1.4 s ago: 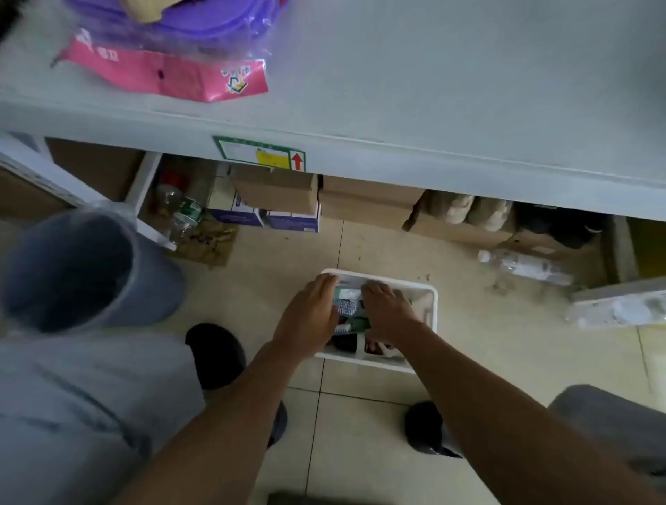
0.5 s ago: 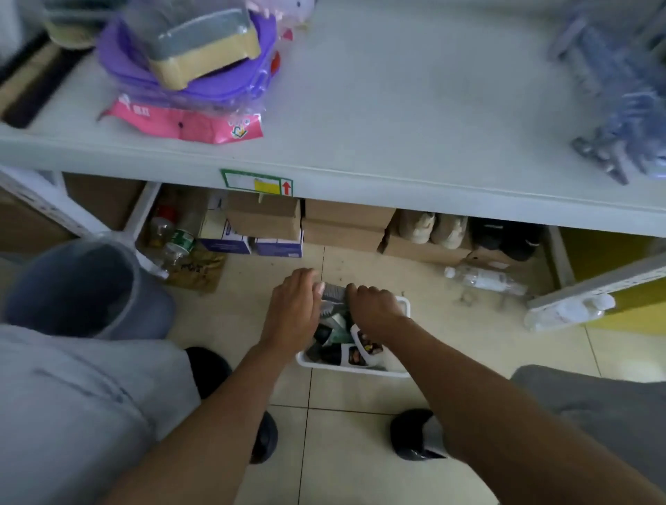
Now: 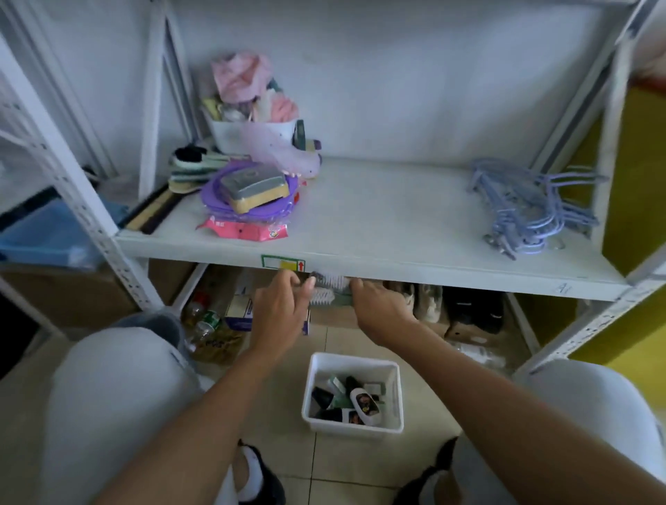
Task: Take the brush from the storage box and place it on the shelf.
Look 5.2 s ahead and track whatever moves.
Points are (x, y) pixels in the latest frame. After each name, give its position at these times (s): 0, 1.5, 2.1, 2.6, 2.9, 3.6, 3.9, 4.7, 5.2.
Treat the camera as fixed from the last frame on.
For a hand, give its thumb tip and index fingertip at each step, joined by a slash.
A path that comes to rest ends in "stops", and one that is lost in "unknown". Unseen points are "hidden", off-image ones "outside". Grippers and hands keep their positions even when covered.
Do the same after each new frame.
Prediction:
green brush with white bristles: (323, 298) (335, 231) (330, 212) (330, 225) stops
gray-blue brush with white bristles: (331, 281) (355, 214) (349, 206) (348, 232) stops
green brush with white bristles: hidden (364, 224) (367, 212) (375, 224) (380, 231) stops
white cleaner bottle with black cap: hidden hidden hidden hidden hidden hidden hidden (324, 342) (370, 224)
white cleaner bottle with black cap: (362, 401) (362, 401) (362, 401) (362, 401) (362, 401) (362, 401) (356, 386) (352, 330) (398, 199)
left hand: (311, 278)/(299, 289) (342, 232)/(326, 212) (350, 231)/(352, 225) (336, 239)/(336, 226) (338, 301)/(341, 299) (324, 401)/(329, 390) (330, 396)/(326, 391) (325, 334)/(320, 327) (371, 205)/(369, 193)
right hand: (365, 302)/(356, 289) (358, 227)/(361, 210) (381, 219)/(380, 212) (364, 233)/(355, 226) (365, 296)/(355, 293) (357, 411)/(368, 387) (358, 411)/(374, 385) (372, 350)/(366, 326) (394, 221)/(406, 205)

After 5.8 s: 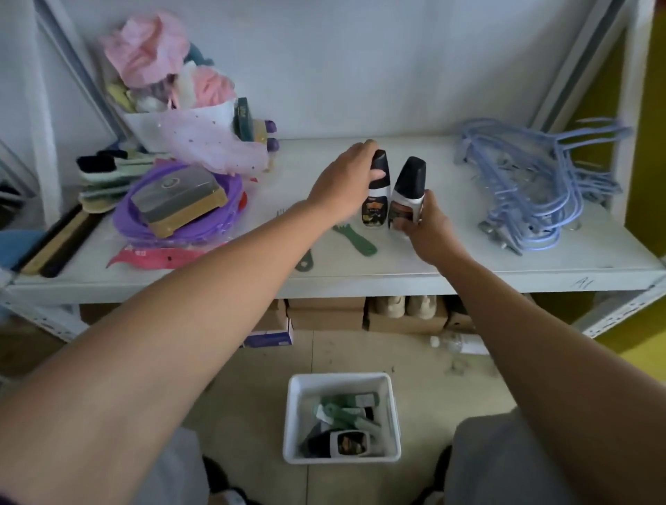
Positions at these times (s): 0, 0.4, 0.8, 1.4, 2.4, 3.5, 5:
white cleaner bottle with black cap: (341, 444) (341, 444) (341, 444) (341, 444) (345, 445) (326, 434) (411, 216)
left hand: (377, 168)/(373, 155) (365, 215)/(348, 159) (352, 285)/(341, 233) (312, 421)/(300, 364) (344, 452)/(335, 438) (328, 435)/(322, 425) (419, 247)/(404, 229)
right hand: (398, 221)/(410, 201) (391, 227)/(421, 186) (372, 287)/(402, 233) (353, 418)/(351, 392) (347, 418)/(345, 399) (342, 426)/(353, 405) (436, 235)/(447, 213)

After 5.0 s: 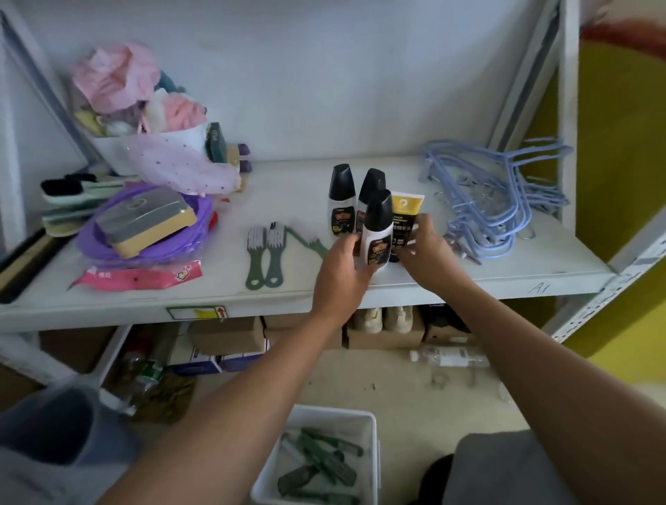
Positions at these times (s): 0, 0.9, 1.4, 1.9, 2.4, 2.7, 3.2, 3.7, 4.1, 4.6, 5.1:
bunch of green brushes: (328, 456) (328, 456) (310, 449) (305, 460) (305, 467) (314, 461) (315, 393) (295, 257) (287, 244) (279, 239) (274, 233)
left hand: (383, 258)/(369, 242) (302, 449)/(304, 397) (304, 463)/(303, 446) (302, 464)/(298, 463) (294, 466)/(297, 466) (291, 467)/(296, 461) (256, 426)/(275, 412) (221, 291)/(236, 284) (222, 272)/(232, 267) (231, 272)/(236, 254) (214, 294)/(218, 262)
right hand: (400, 247)/(409, 226) (326, 440)/(327, 412) (307, 462)/(309, 435) (310, 463)/(314, 442) (311, 469)/(315, 457) (303, 461)/(308, 440) (303, 402)/(304, 386) (257, 253)/(276, 257) (261, 229)/(262, 226) (244, 244)/(257, 213) (241, 251)/(252, 210)

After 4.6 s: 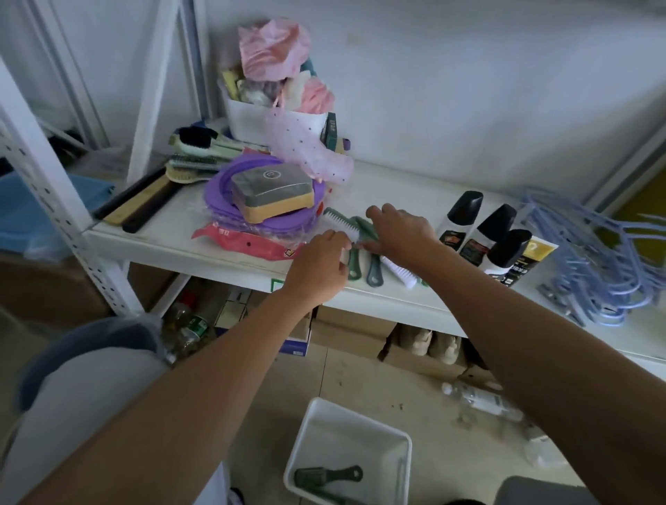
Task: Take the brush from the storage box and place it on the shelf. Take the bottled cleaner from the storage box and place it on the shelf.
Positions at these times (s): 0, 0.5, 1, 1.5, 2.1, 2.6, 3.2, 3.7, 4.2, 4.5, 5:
bunch of green brushes: (369, 242) (359, 227) stops
dark green brush with white bristles: (328, 476) (328, 476) (328, 476) (328, 476) (331, 472) (333, 469) (347, 406) (371, 310) (363, 240) hidden hidden
light green brush with white bristles: (335, 497) (335, 497) (335, 497) (335, 497) hidden hidden (343, 409) (364, 289) (361, 232) (352, 242) (365, 243)
left hand: (339, 263)/(348, 247) (340, 283)/(349, 254) (394, 395)/(383, 328) (339, 458)/(330, 399) (331, 466)/(341, 449) (323, 463)/(328, 451) (312, 425)/(338, 390) (329, 336)/(355, 287) (326, 270)/(339, 221) (327, 265)/(332, 236) (345, 265)/(343, 220)
right hand: (357, 240)/(373, 214) (379, 251)/(394, 214) (385, 352)/(395, 318) (377, 454)/(371, 419) (335, 489)/(330, 462) (343, 474)/(334, 460) (371, 417)/(359, 399) (405, 312)/(390, 291) (397, 249)/(387, 237) (360, 249)/(362, 218) (360, 251)/(365, 206)

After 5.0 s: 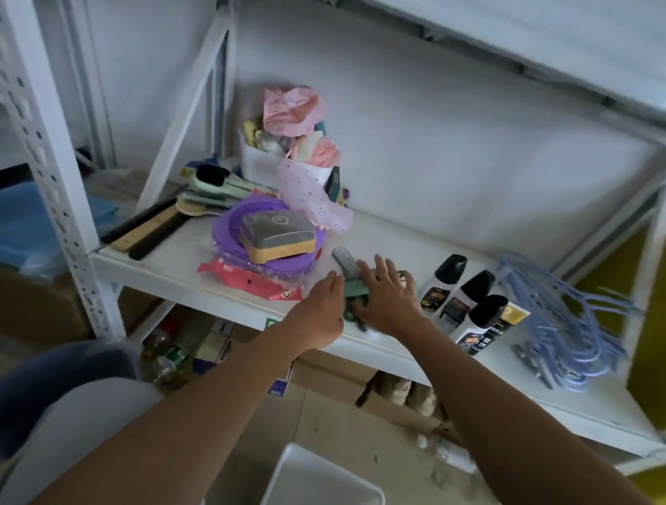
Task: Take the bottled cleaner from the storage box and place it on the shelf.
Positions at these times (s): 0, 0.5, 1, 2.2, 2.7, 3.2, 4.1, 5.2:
white cleaner bottle with black cap: (441, 285) (441, 285) (441, 285) (414, 235) (403, 227) stops
white cleaner bottle with black cap: (466, 300) (466, 300) (466, 300) (427, 242) (416, 234) stops
white cleaner bottle with black cap: (479, 324) (479, 324) (479, 324) (439, 253) (425, 244) stops
black and yellow tube: (499, 326) (499, 326) (499, 326) hidden (435, 223) hidden hidden hidden
bunch of green brushes: (348, 268) (348, 268) (348, 268) (348, 268) (348, 268) (348, 268) (348, 268) (376, 314)
light green brush with white bristles: (356, 288) (363, 293) (363, 293) (363, 293) (363, 293) (363, 293) (369, 285) (384, 293)
left hand: (339, 311)/(340, 268) (357, 345)/(354, 292) (397, 339)/(390, 293) (415, 246)/(410, 236) (398, 239)/(399, 230) (390, 235)/(386, 209) (371, 287)/(372, 280) (386, 300)/(392, 268)
right hand: (354, 298)/(362, 257) (367, 326)/(380, 278) (473, 363)/(496, 312) (418, 262)/(435, 249) (408, 254)/(428, 242) (431, 249)/(466, 227) (381, 284)/(396, 262) (407, 293)/(410, 274)

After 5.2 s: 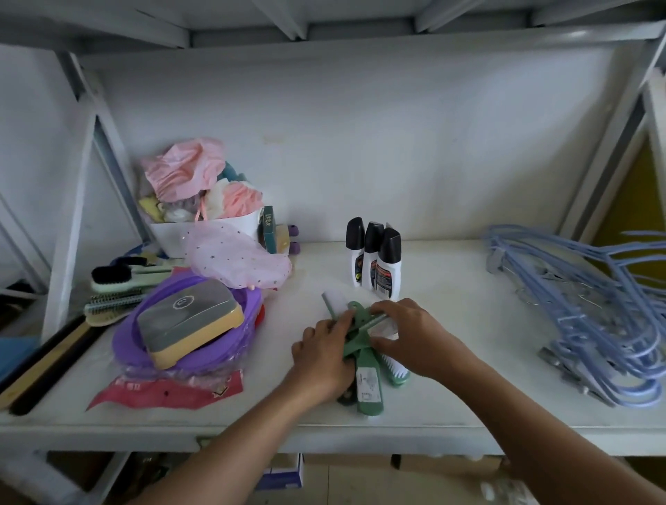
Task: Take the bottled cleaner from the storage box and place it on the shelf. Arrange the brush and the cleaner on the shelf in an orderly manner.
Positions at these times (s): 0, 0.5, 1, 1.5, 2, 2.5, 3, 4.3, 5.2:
green brush with white bristles: (393, 368) hidden hidden hidden hidden hidden (525, 352) stops
bunch of green brushes: (363, 359) (481, 350) (500, 350) (490, 331) stops
dark green brush with white bristles: hidden hidden hidden hidden (451, 337) (415, 296) (361, 351) (330, 351) (330, 344)
light green brush with white bristles: (363, 331) (469, 319) (479, 315) (386, 323) (312, 366) (308, 364) (319, 352) (314, 346) (314, 342)
left hand: (352, 351)/(350, 305) (460, 350)/(445, 306) (473, 355)/(462, 317) (387, 333)/(378, 347) (317, 349)/(298, 360) (316, 347)/(301, 333) (327, 344)/(309, 319) (317, 338)/(306, 313) (316, 339)/(306, 311)
right hand: (370, 335)/(369, 308) (475, 331)/(476, 302) (498, 309)/(489, 292) (403, 322)/(386, 293) (472, 337)/(438, 328) (435, 301)/(413, 287) (357, 340)/(359, 317) (347, 340)/(321, 332) (339, 339)/(320, 331)

